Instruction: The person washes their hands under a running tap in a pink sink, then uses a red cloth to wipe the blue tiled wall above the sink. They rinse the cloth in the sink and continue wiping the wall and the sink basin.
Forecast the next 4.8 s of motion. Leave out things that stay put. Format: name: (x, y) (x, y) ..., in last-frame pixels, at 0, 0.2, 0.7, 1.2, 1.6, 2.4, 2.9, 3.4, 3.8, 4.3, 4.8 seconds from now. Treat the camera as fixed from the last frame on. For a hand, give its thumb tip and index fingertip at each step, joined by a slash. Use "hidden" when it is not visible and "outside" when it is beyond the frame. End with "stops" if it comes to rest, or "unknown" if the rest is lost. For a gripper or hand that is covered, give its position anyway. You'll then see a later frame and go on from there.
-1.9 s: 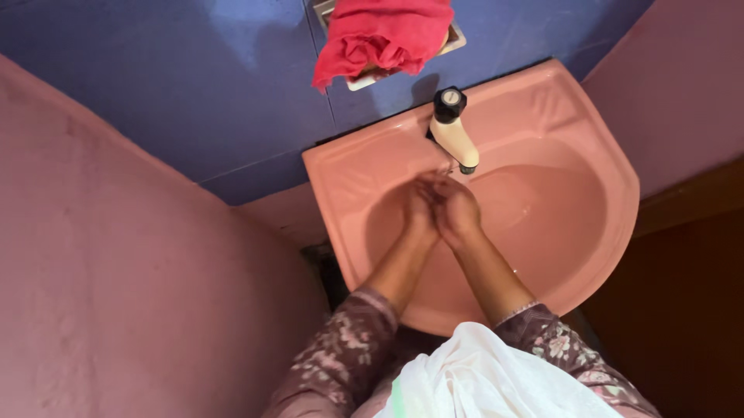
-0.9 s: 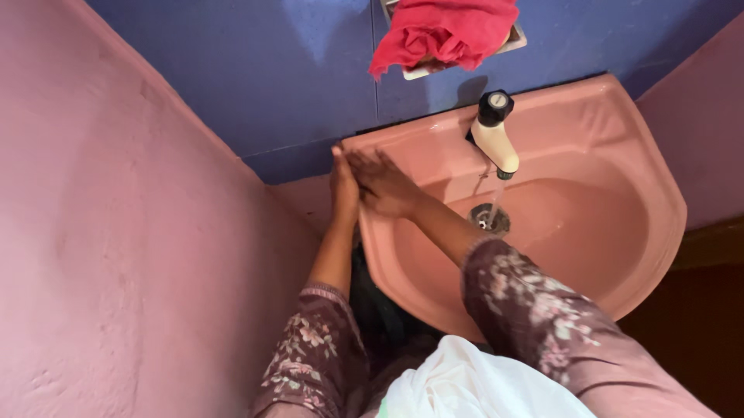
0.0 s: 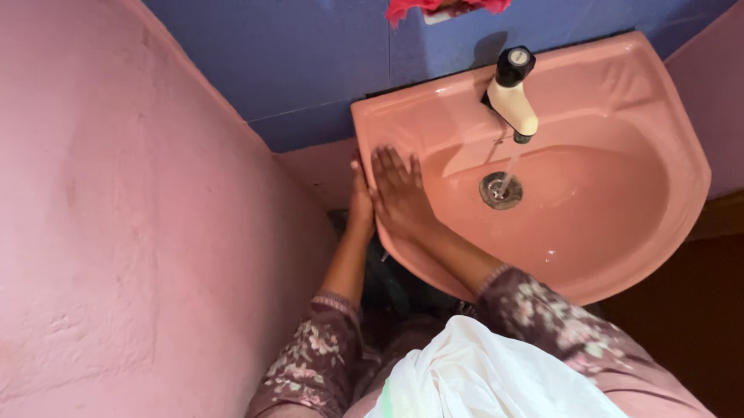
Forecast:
left hand: (354, 168)/(368, 159) (371, 182)/(360, 167) (419, 193)/(407, 155) (411, 190)/(397, 154) (387, 142)/(373, 114) (395, 184)/(379, 151) (360, 186)/(357, 169) (443, 191)/(447, 169) (480, 140)/(496, 137) (466, 220)/(467, 210) (488, 151)/(503, 151)
right hand: (373, 192)/(375, 155) (394, 256)/(385, 218) (484, 161)/(470, 147) (438, 203)/(417, 183) (511, 159)/(506, 153) (463, 174)/(452, 169) (391, 211)/(393, 186) (514, 229)/(503, 217) (500, 142)/(495, 141) (490, 290)/(484, 257) (497, 157)/(496, 150)

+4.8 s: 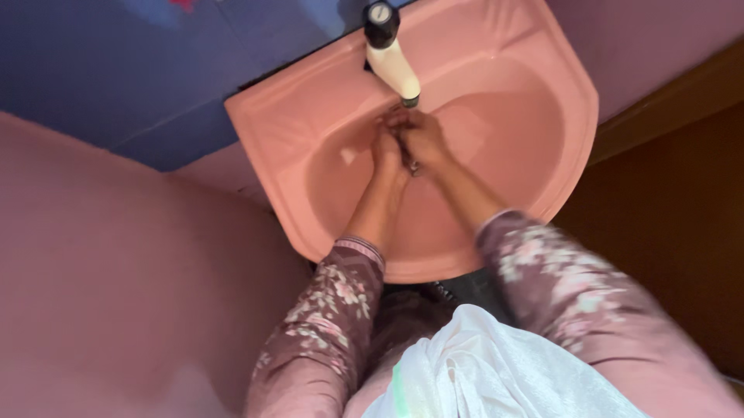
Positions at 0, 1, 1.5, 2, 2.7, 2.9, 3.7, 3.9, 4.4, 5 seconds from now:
left hand: (389, 126)/(403, 122) (388, 135)/(400, 134) (391, 110)/(398, 110) (375, 141)/(388, 141) (384, 152)/(396, 149) (385, 142)/(398, 152) (396, 129)/(411, 127) (383, 128)/(396, 126) (380, 133)/(390, 133) (341, 174)/(348, 167)
right hand: (394, 132)/(391, 125) (506, 211)/(538, 164) (408, 111)/(402, 98) (487, 226)/(491, 193) (441, 128)/(435, 120) (456, 159)/(448, 149) (403, 121)/(403, 120) (402, 133)/(396, 128) (411, 141)/(406, 138) (394, 129)/(390, 126)

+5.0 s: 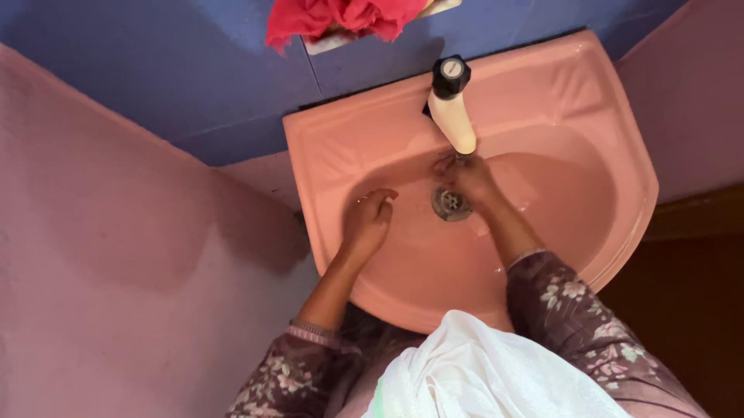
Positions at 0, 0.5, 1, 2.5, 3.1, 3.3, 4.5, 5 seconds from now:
left hand: (385, 205)/(393, 197) (388, 212)/(389, 199) (394, 208)/(398, 195) (445, 165)/(463, 169) (433, 169)/(450, 165) (439, 158)/(457, 157) (437, 146)/(451, 148) (432, 157)/(446, 160)
right hand: (444, 169)/(441, 165) (490, 248)/(497, 205) (431, 209)/(434, 182) (519, 85)/(551, 33) (450, 168)/(447, 162) (454, 157)/(450, 152) outside (473, 154)/(471, 144)

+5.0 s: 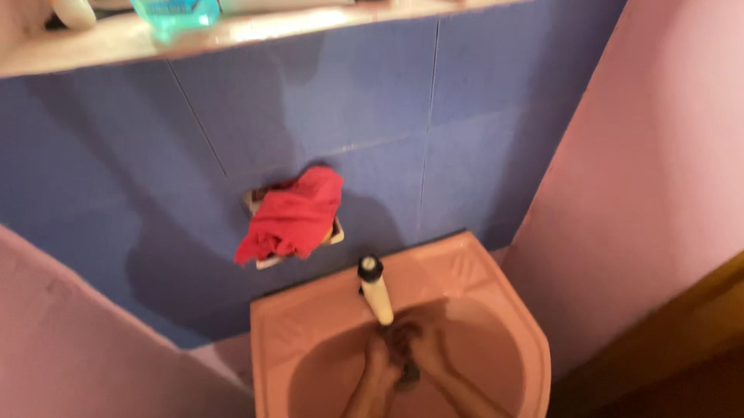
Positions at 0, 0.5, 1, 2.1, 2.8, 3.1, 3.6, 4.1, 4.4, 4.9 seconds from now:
black tap knob: (370, 268) (370, 268) (370, 268) (370, 268) (381, 257) (387, 262) stops
left hand: (385, 329)/(396, 330) (384, 332)/(402, 331) (398, 317)/(414, 322) (393, 319)/(407, 317) (419, 252)/(402, 249) (412, 249)/(401, 266) (421, 258)/(429, 270) (430, 272)/(445, 271) (452, 286)/(441, 269) (469, 285)/(444, 256)
right hand: (413, 326)/(411, 317) (395, 330)/(396, 332) (405, 326)/(403, 319) (396, 335)/(391, 331) (384, 330)/(382, 333) (391, 339)/(387, 340) (411, 302)/(415, 307) (445, 274)/(438, 276) (478, 216)/(494, 206) (522, 190)/(524, 210)

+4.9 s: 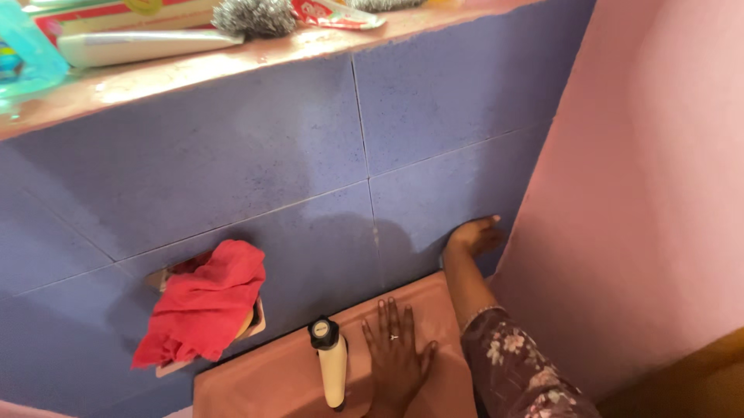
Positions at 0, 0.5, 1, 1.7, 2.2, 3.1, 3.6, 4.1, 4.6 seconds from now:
black tap knob: (323, 332) (323, 332) (323, 332) (333, 322) (332, 319) (329, 321) (332, 323) (339, 318) (337, 317)
left hand: (431, 338)/(404, 305) (437, 341)/(415, 312) (373, 315)/(361, 300) (352, 311)/(337, 309) (347, 318)/(342, 305) (347, 317)/(343, 304) (343, 323)/(339, 301) (352, 317)/(349, 307) (342, 279)/(350, 308)
right hand: (495, 217)/(499, 236) (506, 149)/(549, 143) (420, 272)/(397, 259) (345, 387)/(354, 400) (440, 285)/(447, 254) (349, 316)/(342, 296) (371, 374)/(352, 388) (355, 387)/(363, 387) (432, 302)/(439, 282)

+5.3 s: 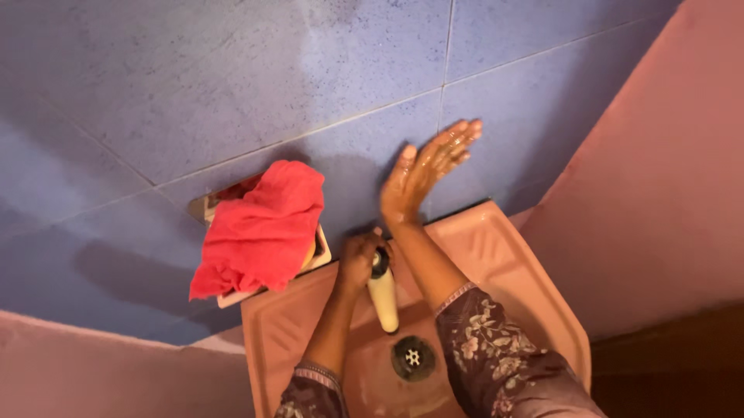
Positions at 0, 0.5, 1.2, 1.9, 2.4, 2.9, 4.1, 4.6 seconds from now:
black tap knob: (377, 260) (387, 267) (383, 270) (383, 270) (383, 270) (383, 270) (386, 265) (378, 277)
left hand: (378, 235)/(385, 253) (380, 242)/(393, 257) (358, 346)/(369, 340) (406, 339)/(423, 342) (404, 347)/(417, 346) (393, 332)/(407, 331) (397, 255)/(398, 264) (379, 316)/(362, 286)
right hand: (403, 156)/(448, 121) (460, 295)/(429, 283) (388, 331)/(390, 339) (405, 354)/(406, 345) (445, 228)/(448, 222) (422, 329)/(411, 326) (422, 88)/(389, 92) (403, 332)/(392, 325)

